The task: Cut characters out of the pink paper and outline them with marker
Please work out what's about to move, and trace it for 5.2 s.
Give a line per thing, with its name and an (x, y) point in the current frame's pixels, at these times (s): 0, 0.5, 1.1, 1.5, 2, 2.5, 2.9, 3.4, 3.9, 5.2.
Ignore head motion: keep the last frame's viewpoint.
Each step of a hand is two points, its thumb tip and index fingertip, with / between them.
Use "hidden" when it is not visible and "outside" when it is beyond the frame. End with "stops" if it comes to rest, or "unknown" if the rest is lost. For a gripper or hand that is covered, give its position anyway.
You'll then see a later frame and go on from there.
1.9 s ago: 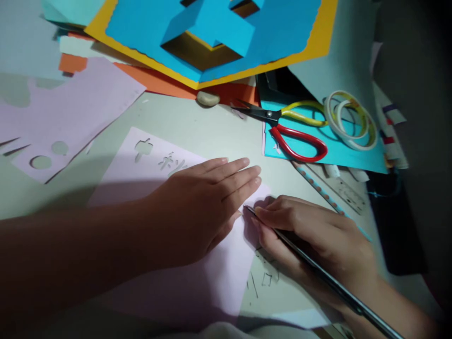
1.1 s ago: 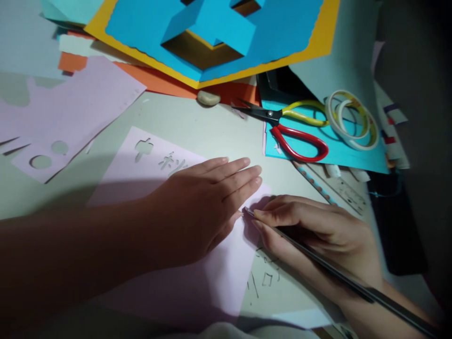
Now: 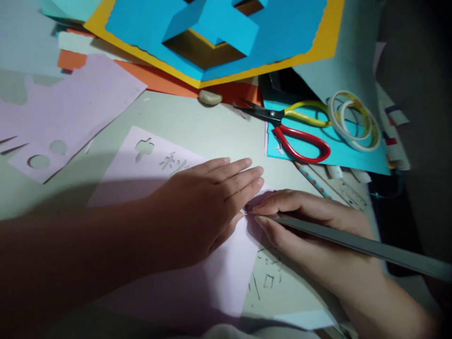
metal craft knife: (350, 242) (350, 241) (354, 237) (354, 237) (354, 238) (351, 246) (351, 254) (348, 264) (346, 272) (351, 262)
right hand: (261, 219)/(255, 213) (261, 220)/(256, 216) (262, 217)/(256, 211) (263, 216)/(257, 212) (263, 216)/(258, 211) (263, 215)/(260, 212) (261, 211)/(259, 210) (263, 218)/(260, 216) (261, 219)/(260, 224) (263, 215)/(264, 219)

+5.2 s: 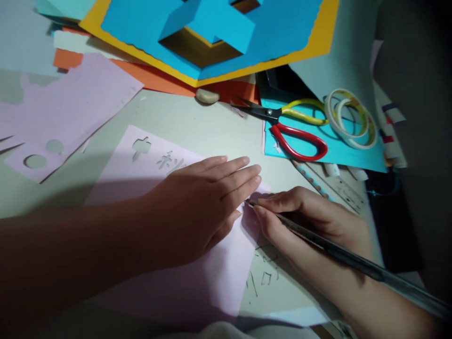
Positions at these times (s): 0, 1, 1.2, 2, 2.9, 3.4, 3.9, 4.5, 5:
metal craft knife: (346, 258) (342, 264) (341, 262) (340, 265) hidden hidden (322, 274) (329, 274) (345, 246)

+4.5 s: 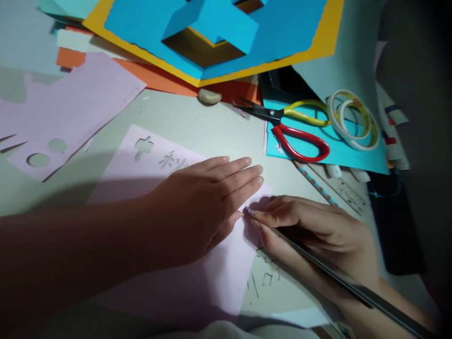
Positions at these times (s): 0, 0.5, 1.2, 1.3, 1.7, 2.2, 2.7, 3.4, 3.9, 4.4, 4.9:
pink paper with cut-out characters: (180, 234) (180, 234) (180, 235) (180, 235) (180, 235) (180, 237) (178, 238) (179, 238) (179, 237) (179, 237) (169, 232)
metal craft knife: (332, 276) (348, 248) (349, 247) (349, 245) (321, 262) (285, 246) (282, 244) (275, 243) (286, 249) (379, 234) (357, 227)
left hand: (240, 210)/(265, 183) (239, 210)/(265, 180) (238, 209)/(263, 178) (238, 209)/(263, 178) (237, 207)/(263, 163) (237, 205)/(261, 160) (236, 206)/(260, 167) (237, 206)/(260, 168) (237, 206)/(260, 166) (235, 207)/(257, 167) (238, 233)/(249, 214)
right hand: (255, 230)/(259, 237) (259, 223)/(255, 224) (257, 216)/(254, 214) (260, 214)/(259, 213) (261, 208)/(253, 201) (258, 208)/(245, 204) (258, 207)/(246, 207) (262, 205)/(249, 210) (255, 208)/(247, 206) (319, 181)/(273, 176) (273, 195)/(276, 180)

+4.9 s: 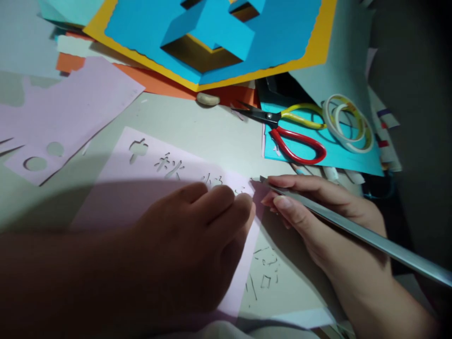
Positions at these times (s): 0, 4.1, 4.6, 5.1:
metal craft knife: (352, 229) (340, 243) (341, 251) (341, 251)
right hand: (270, 197)/(273, 182) (253, 219)/(255, 216) (255, 220)/(255, 219) (253, 217)/(254, 217)

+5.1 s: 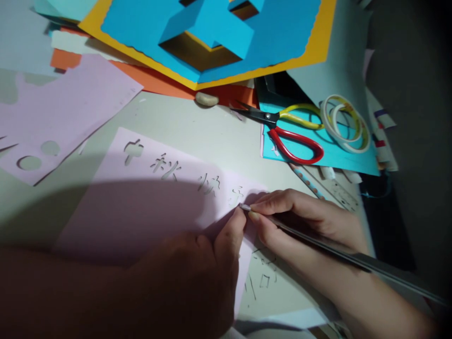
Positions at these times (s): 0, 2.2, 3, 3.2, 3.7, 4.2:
pink paper with cut-out characters: (163, 235) hidden (169, 234) (170, 230) (180, 262) (172, 257)
metal craft knife: (339, 250) (349, 238) (323, 286) (290, 275) (283, 238) (358, 258)
right hand: (252, 217)/(252, 217) (263, 210)/(266, 219) (266, 250)/(260, 247) (250, 243)/(246, 232) (241, 236)/(252, 190) (298, 219)/(305, 175)

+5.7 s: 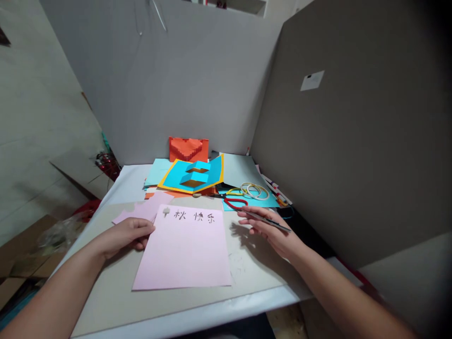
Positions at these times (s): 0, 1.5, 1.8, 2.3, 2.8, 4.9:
metal craft knife: (267, 221) (251, 218) (260, 213) hidden hidden (275, 223)
black paper sheet: (225, 188) (225, 188) (225, 188) (225, 188) (225, 188) (193, 246)
right hand: (248, 219)/(240, 210) (249, 223)/(242, 219) (265, 226)/(254, 209) (247, 195)/(236, 193) (238, 175)/(240, 164) (258, 256)/(242, 265)

